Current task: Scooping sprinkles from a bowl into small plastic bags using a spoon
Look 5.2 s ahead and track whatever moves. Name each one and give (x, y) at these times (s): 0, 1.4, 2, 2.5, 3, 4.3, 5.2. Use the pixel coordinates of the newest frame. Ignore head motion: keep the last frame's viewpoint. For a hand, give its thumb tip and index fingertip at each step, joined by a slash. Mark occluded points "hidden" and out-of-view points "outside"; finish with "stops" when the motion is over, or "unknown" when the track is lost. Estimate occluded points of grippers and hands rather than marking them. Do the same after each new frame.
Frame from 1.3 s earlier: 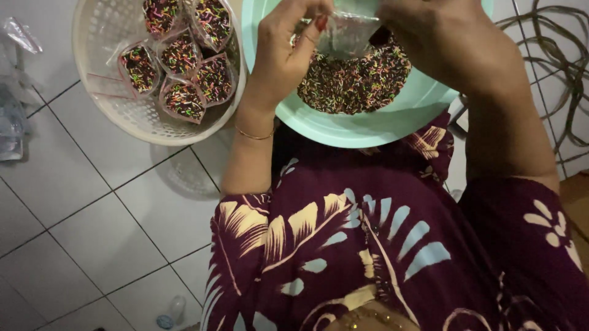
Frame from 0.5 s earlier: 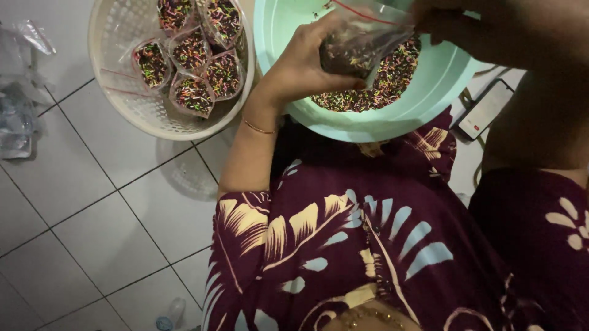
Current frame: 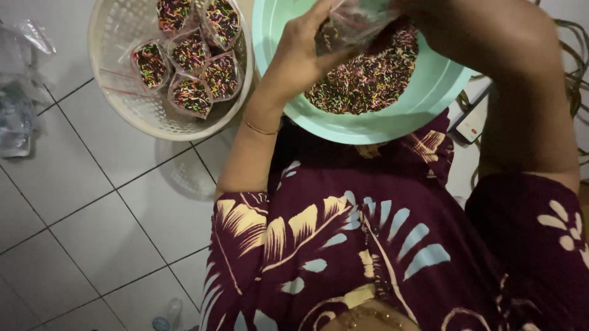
small clear plastic zip bag: (354, 25) (344, 29) (344, 31) (342, 31) (340, 31) (343, 26) (346, 25)
dark red plastic spoon: (387, 35) (384, 15) (378, 54) (400, 43) hidden (415, 19) (402, 0)
left hand: (364, 51)/(356, 8) (319, 31)/(344, 4) (330, 36)/(340, 39) (336, 43)/(335, 50) (339, 46)/(333, 47) (329, 48)/(336, 42) (328, 45)/(336, 40)
right hand: (433, 21)/(425, 17) (424, 14)/(394, 15) (385, 54)/(378, 47) (433, 24)/(432, 22) unknown

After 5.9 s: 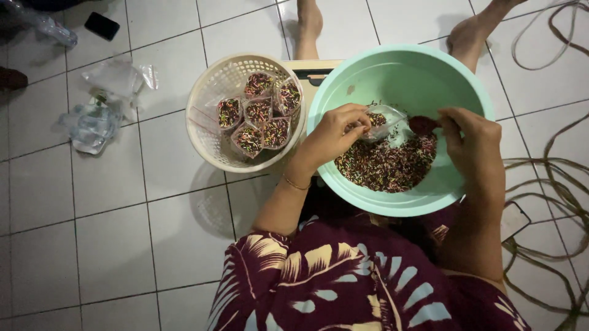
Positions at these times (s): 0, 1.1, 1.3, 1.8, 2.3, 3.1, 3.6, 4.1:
dark red plastic spoon: (430, 124) (427, 132) (423, 138) (423, 141) (429, 117) (418, 140) (409, 138) (405, 141)
right hand: (444, 120)/(439, 113) (434, 130)/(433, 116) (426, 135)/(424, 123) (425, 138)/(422, 134) (436, 119)/(434, 120) (427, 137)/(423, 135) (421, 144)/(417, 139) (415, 155)/(412, 149)

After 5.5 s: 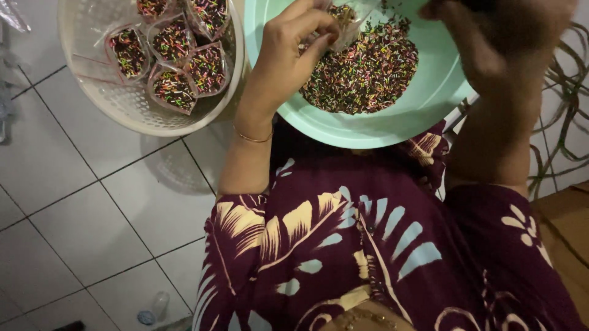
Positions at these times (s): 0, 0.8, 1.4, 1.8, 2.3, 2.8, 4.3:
dark red plastic spoon: hidden (392, 56) (376, 56) (365, 56) (392, 58) hidden outside
right hand: (436, 2)/(434, 14) (409, 45)/(400, 46) unknown

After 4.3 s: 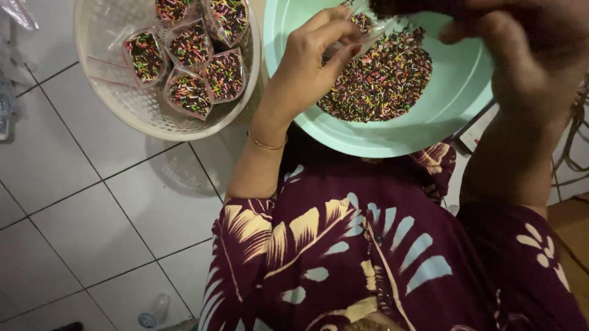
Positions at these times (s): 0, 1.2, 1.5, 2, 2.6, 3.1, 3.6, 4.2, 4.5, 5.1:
dark red plastic spoon: (423, 6) (437, 35) (412, 46) (373, 63) (423, 48) (446, 23) (360, 74) (438, 39) outside (423, 13)
left hand: (359, 48)/(361, 41) (356, 45)/(362, 42) (361, 46)/(363, 36) (357, 46)/(362, 37) (356, 45)/(362, 41) (343, 41)/(358, 41) (347, 40)/(358, 43) (347, 48)/(356, 44) (351, 45)/(357, 37) (344, 33)/(353, 25)
right hand: (491, 13)/(480, 7) (495, 21)/(474, 16) (473, 15)/(468, 25) (385, 69)/(379, 65) (474, 30)/(459, 24) (512, 41)/(498, 34) (370, 81)/(366, 76) (503, 16)/(483, 15) outside/(469, 6) (427, 15)/(405, 20)

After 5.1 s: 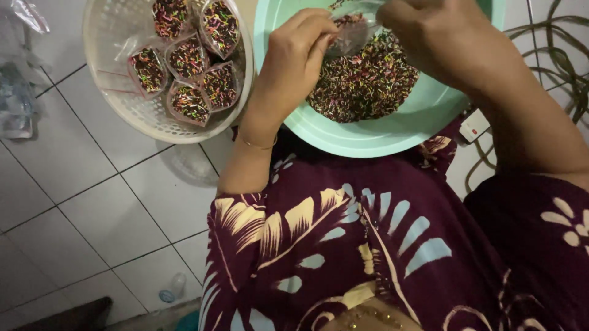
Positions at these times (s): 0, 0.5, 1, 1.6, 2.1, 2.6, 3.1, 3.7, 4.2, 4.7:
small clear plastic zip bag: (352, 30) (349, 23) (345, 6) (350, 13) (341, 23) stops
dark red plastic spoon: (403, 22) (402, 33) (345, 59) (350, 72) (353, 61) (353, 69) (394, 57) (423, 3) (366, 56) (394, 58)
left hand: (331, 40)/(339, 33) (325, 38)/(336, 27) (317, 34)/(336, 20) (324, 28)/(340, 18) (317, 37)/(333, 31) (320, 39)/(333, 34) (317, 42)/(332, 35) (324, 44)/(336, 31) (325, 47)/(336, 46) (331, 49)/(337, 47)
right hand: (412, 18)/(391, 24) (424, 32)/(414, 32) (360, 83)/(348, 74) (379, 87)/(356, 82) (382, 82)/(361, 79) (373, 79)/(362, 67) (423, 45)/(416, 42) (437, 8)/(435, 29) (387, 71)/(374, 58) (426, 47)/(419, 45)

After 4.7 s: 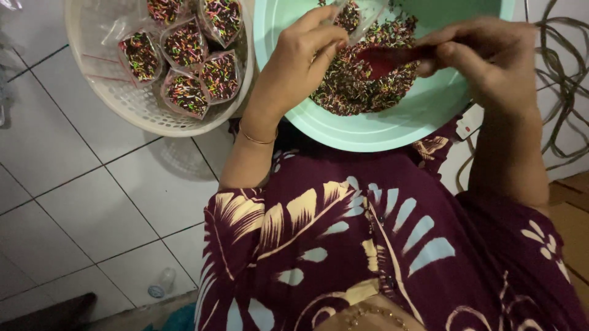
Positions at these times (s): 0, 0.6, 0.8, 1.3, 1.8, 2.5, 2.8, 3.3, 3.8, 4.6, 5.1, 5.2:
dark red plastic spoon: (403, 56) (435, 3) (395, 44) (359, 69) (416, 43) (387, 44) (358, 43) (354, 49) (396, 58) (424, 2) hidden hidden
left hand: (339, 44)/(346, 42) (337, 40)/(344, 38) (334, 40)/(342, 39) (336, 39)/(342, 39) (331, 40)/(342, 35) (328, 32)/(338, 24) (326, 30)/(338, 22) (328, 32)/(340, 23) (330, 37)/(343, 30) (331, 37)/(344, 28) (327, 31)/(337, 16) (328, 33)/(340, 21)
right hand: (437, 46)/(430, 43) (472, 32)/(462, 35) (428, 59)/(417, 62) (378, 81)/(368, 67) (465, 31)/(456, 27) (410, 70)/(401, 65) (386, 70)/(365, 66) (377, 70)/(362, 59) (426, 50)/(415, 46) (453, 14)/(440, 20) (410, 15)/(389, 17) (417, 16)/(398, 21)

